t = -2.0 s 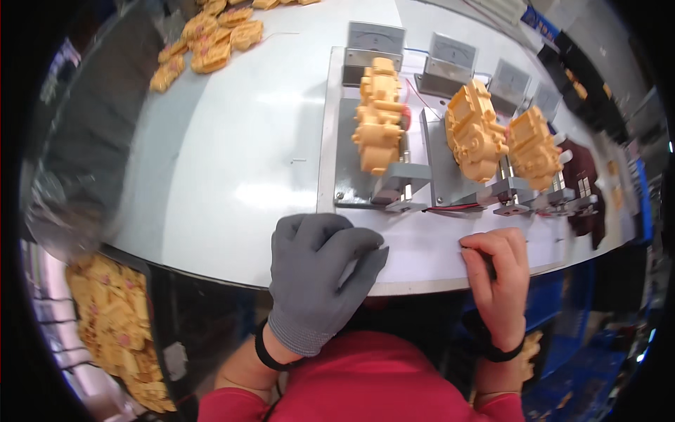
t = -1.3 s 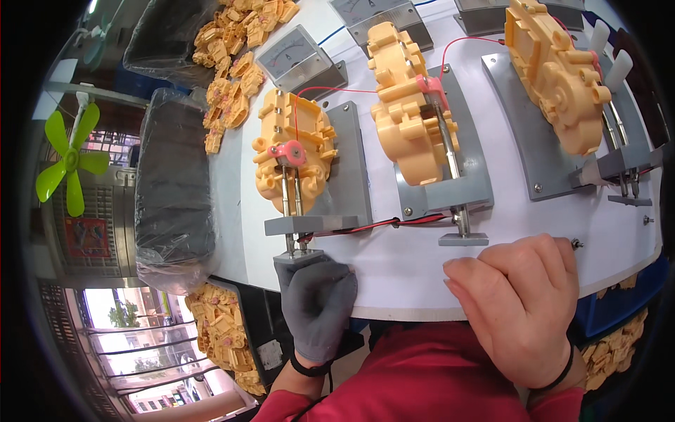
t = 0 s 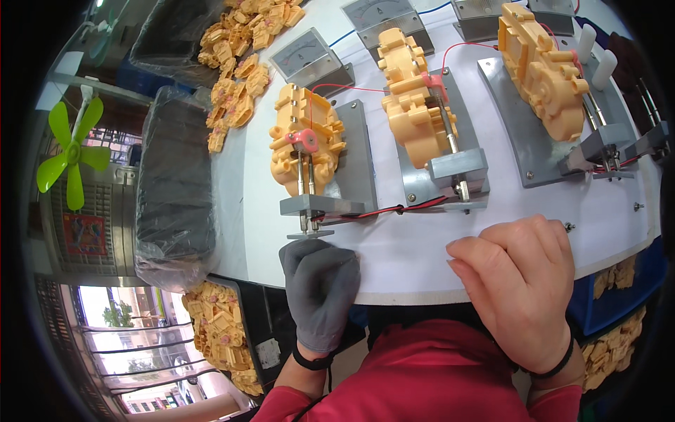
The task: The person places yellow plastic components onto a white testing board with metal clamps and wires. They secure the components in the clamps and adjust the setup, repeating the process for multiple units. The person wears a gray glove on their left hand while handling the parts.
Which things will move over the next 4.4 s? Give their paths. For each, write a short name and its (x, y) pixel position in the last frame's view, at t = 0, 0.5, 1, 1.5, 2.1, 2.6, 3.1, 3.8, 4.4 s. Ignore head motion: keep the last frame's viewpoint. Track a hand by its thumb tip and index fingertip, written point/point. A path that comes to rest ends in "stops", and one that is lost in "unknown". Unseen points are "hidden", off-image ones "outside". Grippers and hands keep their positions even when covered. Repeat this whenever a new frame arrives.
yellow plastic gearbox: (306, 140) (306, 140) (312, 126) (334, 127) (128, 206) hidden hidden hidden hidden
left hand: (353, 270)/(345, 255) (252, 169)/(266, 137) (276, 122)/(291, 92) (343, 115)/(323, 81) (136, 189)/(130, 184) (339, 246)/(303, 195) (362, 251)/(322, 204) stops
right hand: (469, 269)/(466, 251) (365, 284)/(342, 239) (320, 259)/(304, 206) (336, 247)/(319, 214) (364, 241)/(350, 199) (488, 253)/(489, 223) (485, 237)/(486, 228) (489, 240)/(491, 226) (489, 241)/(491, 234)

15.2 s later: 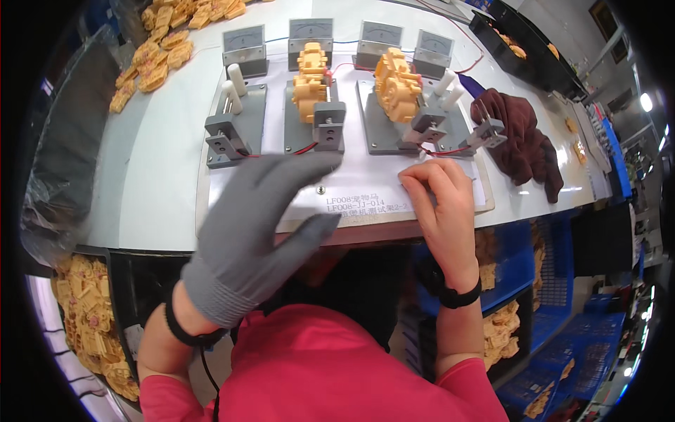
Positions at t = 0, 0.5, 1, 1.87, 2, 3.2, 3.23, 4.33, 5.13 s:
left hand: (318, 215)/(328, 158) (394, 121)/(397, 100) outside (277, 222)/(267, 179) (302, 214)/(293, 179) (277, 220)/(269, 188) (277, 220)/(270, 187) (285, 224)/(275, 188) (283, 223)/(273, 187)
right hand: (406, 183)/(410, 178) (423, 143)/(433, 122) (441, 138)/(447, 125) (415, 175)/(428, 158) (389, 179)/(393, 163) (419, 188)/(419, 182) (420, 189)/(420, 183) (345, 196)/(345, 186) (338, 198)/(340, 190)

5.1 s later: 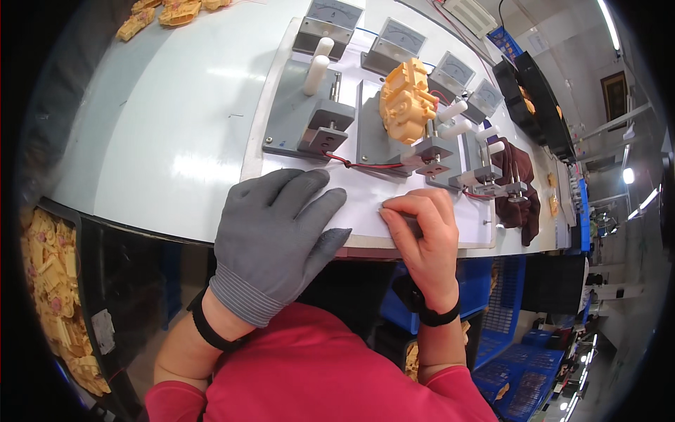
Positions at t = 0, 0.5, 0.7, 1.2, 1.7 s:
left hand: (334, 231)/(333, 191) (332, 229)/(330, 192) (329, 229)/(330, 191) (323, 228)/(328, 189) (320, 228)/(327, 191)

